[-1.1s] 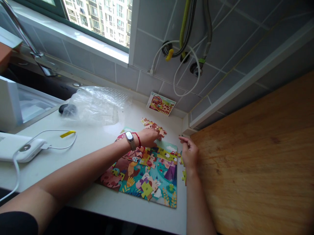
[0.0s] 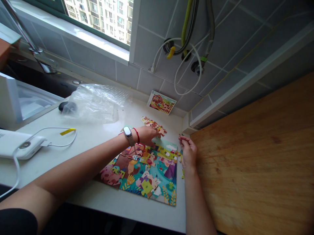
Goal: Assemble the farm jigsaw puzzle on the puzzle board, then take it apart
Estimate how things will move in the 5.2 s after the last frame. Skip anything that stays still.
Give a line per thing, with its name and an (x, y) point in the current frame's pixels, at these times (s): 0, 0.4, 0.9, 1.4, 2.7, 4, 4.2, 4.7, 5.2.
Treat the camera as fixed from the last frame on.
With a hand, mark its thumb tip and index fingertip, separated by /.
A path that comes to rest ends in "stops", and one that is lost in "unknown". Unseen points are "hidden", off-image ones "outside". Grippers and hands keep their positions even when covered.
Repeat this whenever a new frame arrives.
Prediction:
pink cow-spotted edge puzzle piece: hidden hidden hidden hidden (166, 138) (173, 163) (172, 165) stops
left hand: (153, 147)/(161, 139) (149, 160)/(160, 142) (151, 136)/(156, 130) (149, 128)/(155, 121) (161, 138)/(170, 137) (171, 164)/(174, 162) (170, 165)/(175, 164) (169, 167)/(176, 164) (171, 168)/(176, 164)
right hand: (181, 139)/(181, 138) (190, 140)/(189, 138) (197, 142)/(197, 140) (189, 141)/(189, 139) (167, 140)/(169, 135) (181, 171)/(176, 165) (180, 171)/(175, 168) (179, 170)/(174, 168) (185, 168)/(181, 166)

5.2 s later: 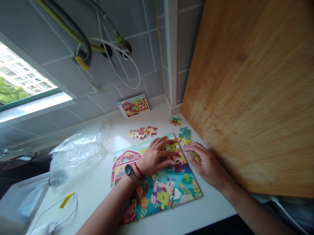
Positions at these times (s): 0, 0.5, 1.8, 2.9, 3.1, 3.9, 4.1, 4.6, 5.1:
pink cow-spotted edge puzzle piece: (178, 158) (178, 158) (178, 158) (176, 158) (175, 159) (171, 163) (168, 161) stops
pink and brown spotted puzzle piece: hidden hidden hidden (167, 145) (172, 156) (162, 167) (159, 166) stops
cream and orange puzzle piece: (132, 134) hidden (126, 138) (127, 141) stops
left hand: (174, 163)/(178, 153) (141, 136)/(130, 122) (130, 138)/(127, 132) (166, 154)/(167, 132) (176, 160)/(176, 140) (148, 171)/(155, 165) (152, 176)/(158, 167) (154, 182)/(157, 165) (158, 188)/(159, 166)
right hand: (187, 153)/(183, 153) (187, 153)/(183, 154) (185, 155)/(182, 157) (185, 160)/(179, 156) (184, 169)/(174, 161) (172, 169)/(167, 166) (168, 171)/(160, 165) (171, 166)/(163, 165) (172, 164)/(166, 164)

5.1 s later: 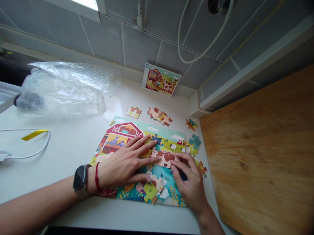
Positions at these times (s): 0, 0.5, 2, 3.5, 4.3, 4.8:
pink cow-spotted edge puzzle piece: (170, 159) (178, 160) stops
cream and orange puzzle piece: (134, 112) (134, 112) (134, 112) (134, 112) (145, 111) (152, 111)
left hand: (151, 181)/(163, 160) (151, 179)/(162, 159) (146, 162)/(161, 160) (148, 160)/(153, 134) (153, 120)/(159, 105) (152, 111)/(156, 110)
right hand: (175, 166)/(170, 162) (179, 164)/(172, 163) (177, 166)/(170, 159) (181, 164)/(174, 161) (188, 162)/(182, 167) (186, 161)/(181, 166)

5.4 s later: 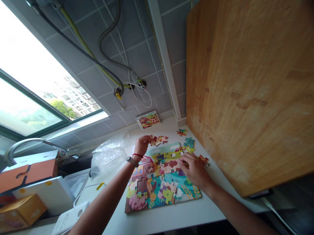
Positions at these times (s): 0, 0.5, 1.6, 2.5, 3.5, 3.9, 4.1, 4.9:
pink and yellow cow puzzle piece: hidden (149, 140) (178, 152) (177, 169) hidden hidden (170, 175) (170, 178)
cream and orange puzzle piece: (151, 139) hidden (141, 148) stops
left hand: (148, 139)/(153, 140) (150, 141)/(153, 137) (178, 161)/(180, 145) (167, 177)/(171, 172) (165, 175)/(168, 169) (171, 188)/(166, 161) (171, 188)/(169, 167) (164, 176)/(168, 173)
right hand: (180, 160)/(180, 166) (180, 160)/(179, 165) (181, 153)/(179, 146) (184, 156)/(177, 157) (179, 172)/(168, 161) (173, 179)/(168, 168) (172, 178)/(166, 169) (175, 207)/(168, 190)

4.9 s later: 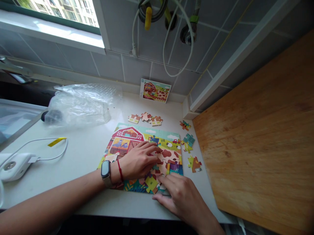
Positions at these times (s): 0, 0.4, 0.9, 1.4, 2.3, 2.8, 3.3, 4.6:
pink and yellow cow puzzle piece: (163, 169) (163, 169) (163, 169) (164, 169) (176, 169) (175, 170) (175, 170) (179, 170)
lime green puzzle piece: (151, 185) (149, 186) (143, 191) stops
left hand: (157, 165)/(162, 163) (160, 169)/(162, 163) (160, 167)/(163, 163) (161, 168)/(162, 163) (159, 164)/(160, 162) (159, 164)/(161, 162) (159, 164)/(161, 162) (154, 150)/(158, 149)
right hand: (155, 197)/(154, 179) (151, 198)/(150, 181) (144, 209)/(141, 184) (166, 177)/(166, 165) (180, 177)/(178, 169) (177, 176)/(174, 173) (177, 175)/(174, 172) (177, 161)/(176, 172)

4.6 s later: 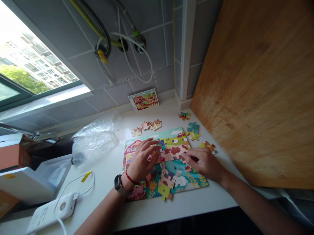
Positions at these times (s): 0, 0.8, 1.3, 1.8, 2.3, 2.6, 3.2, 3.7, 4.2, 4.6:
pink puzzle piece with brown patches: (146, 125) (146, 125) (145, 126) (145, 126) (142, 123) (156, 127) (181, 162) stops
left hand: (158, 153)/(162, 150) (142, 128)/(144, 118) (146, 128)/(149, 119) (145, 129)/(148, 122) (145, 125)/(144, 119) (158, 126)/(152, 128) (180, 158)/(172, 164) (179, 165)/(180, 158) (175, 178)/(182, 162) (175, 180)/(181, 163)
right hand: (183, 154)/(188, 164) (188, 151)/(196, 163) (185, 152)/(191, 163) (184, 152)/(190, 163) (185, 153)/(189, 163) (184, 152)/(187, 161) (182, 152)/(179, 154) (187, 146)/(184, 150) stops

